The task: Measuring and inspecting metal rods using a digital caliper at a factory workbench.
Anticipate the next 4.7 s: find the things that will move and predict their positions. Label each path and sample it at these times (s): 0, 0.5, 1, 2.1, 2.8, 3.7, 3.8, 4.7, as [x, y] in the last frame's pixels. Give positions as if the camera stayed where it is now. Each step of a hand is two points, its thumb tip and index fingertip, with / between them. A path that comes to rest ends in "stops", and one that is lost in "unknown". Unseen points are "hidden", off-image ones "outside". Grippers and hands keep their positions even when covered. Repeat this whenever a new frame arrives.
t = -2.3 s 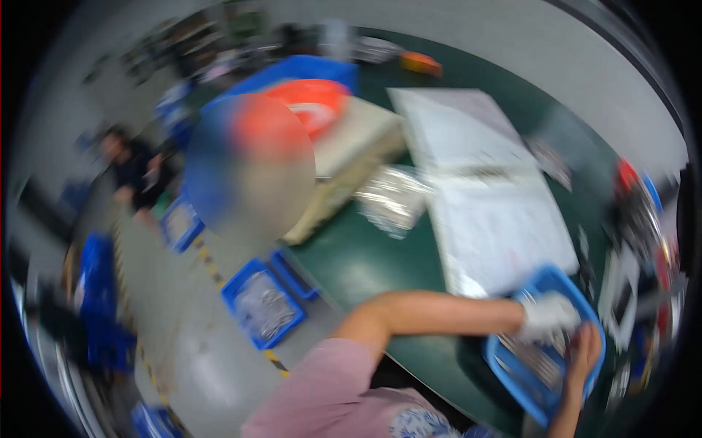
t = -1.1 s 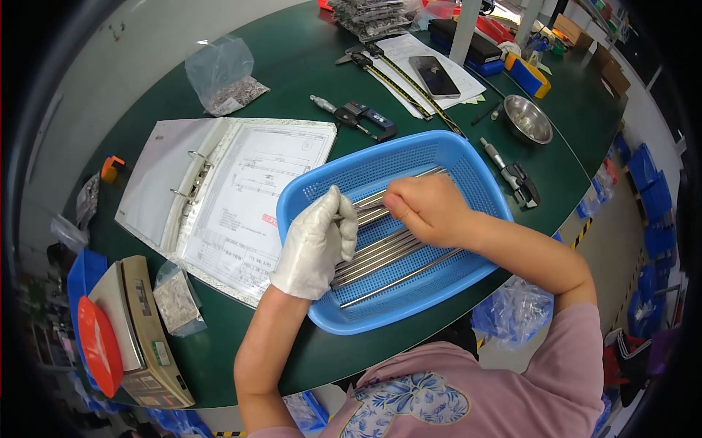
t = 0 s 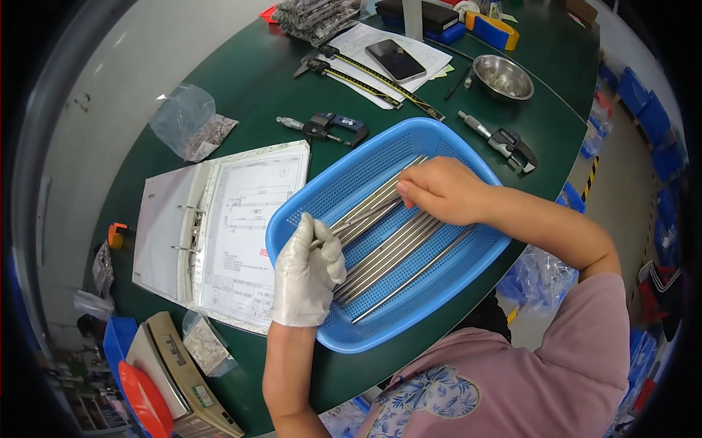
long steel rod: [367, 216] [369, 214] [370, 218] [381, 166] [347, 202] [362, 226] [363, 224] [375, 218]
left hand: [298, 215]/[324, 234] [300, 215]/[324, 232] [300, 222]/[324, 235] [330, 159]/[346, 178] [278, 203]/[321, 207] [316, 235]/[339, 241] stops
right hand: [401, 190]/[411, 203] [399, 192]/[409, 201] [396, 199]/[402, 203] [401, 135]/[413, 146] [393, 171]/[400, 177] [366, 206]/[386, 211] [365, 205]/[385, 210] [408, 181]/[414, 198]

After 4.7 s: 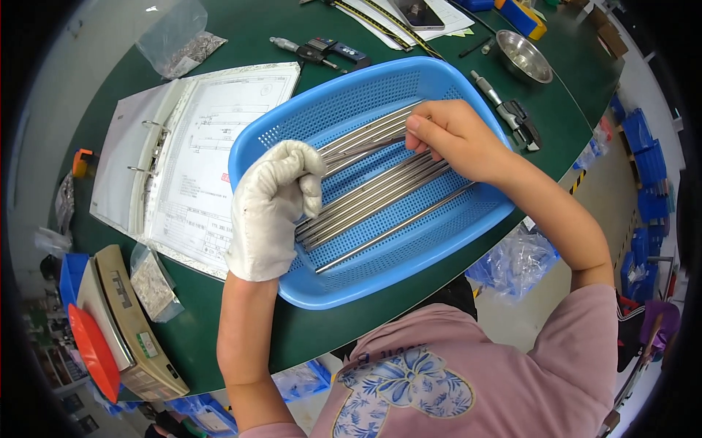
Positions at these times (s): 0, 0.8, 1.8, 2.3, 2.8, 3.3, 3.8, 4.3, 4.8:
long steel rod: [365, 151] [361, 150] [356, 153] [376, 161] hidden hidden hidden hidden hidden
long steel rod: hidden hidden hidden hidden [376, 182] [388, 127] [367, 143] [364, 142] [360, 144]
left hand: [295, 153]/[321, 166] [295, 151]/[315, 165] [307, 181]/[295, 179] [323, 203]/[313, 205] [330, 209]/[310, 209] [293, 101]/[328, 125] [296, 123]/[335, 145] [296, 127]/[330, 145] [297, 130]/[329, 148]
right hand: [410, 121]/[411, 143] [394, 133]/[404, 138] [403, 116]/[386, 113] [400, 122]/[388, 124] [408, 128]/[397, 130] [425, 96]/[412, 90] [388, 114]/[379, 112] [387, 121]/[382, 118] [391, 129]/[389, 124]

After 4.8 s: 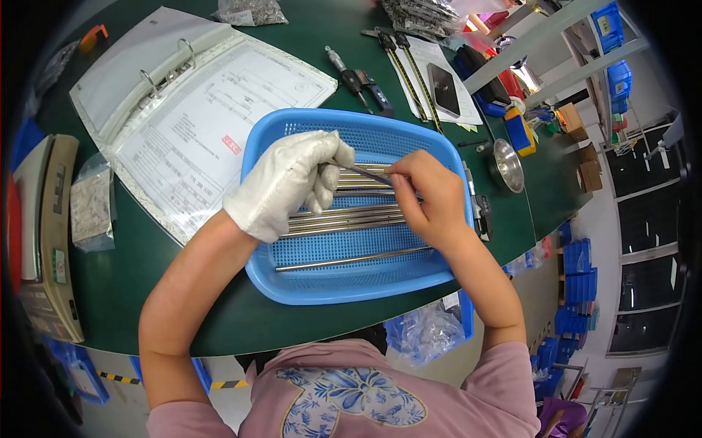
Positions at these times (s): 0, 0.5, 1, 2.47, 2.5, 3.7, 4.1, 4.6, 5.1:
long steel rod: [370, 175] [372, 176] [386, 179] [374, 186] [376, 187] [378, 191] [383, 191] [371, 178] [368, 177]
left hand: [331, 136]/[347, 165] [334, 136]/[346, 166] [337, 144]/[349, 167] [342, 160]/[340, 188] [341, 160]/[340, 188] [348, 153]/[353, 175] [353, 158]/[354, 172] [348, 157]/[348, 163] [342, 155]/[345, 164]
right hand: [396, 175]/[395, 171] [397, 175]/[397, 172] [426, 172]/[426, 167] [402, 161]/[406, 157] [408, 165]/[413, 160] [434, 206]/[428, 196] [434, 194]/[430, 189] [416, 181]/[410, 174] [407, 191]/[400, 179]

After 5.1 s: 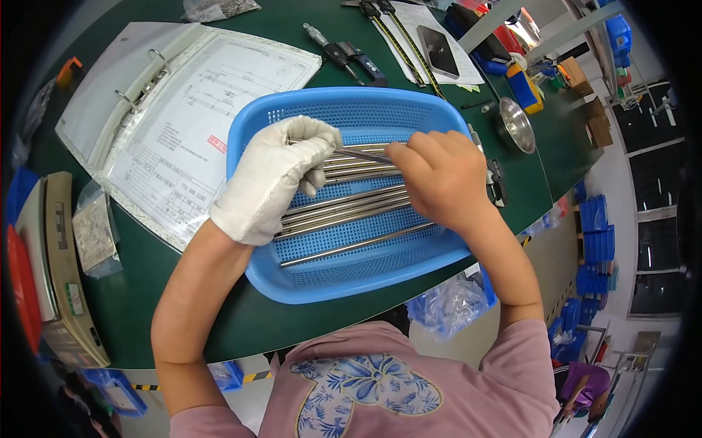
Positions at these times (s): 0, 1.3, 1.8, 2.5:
left hand: [332, 136]/[337, 145] [319, 142]/[324, 145] [297, 170]/[279, 156] [305, 156]/[286, 133]
right hand: [409, 165]/[401, 154] [428, 175]/[426, 168] [426, 164]/[425, 160] [414, 146]/[411, 139]

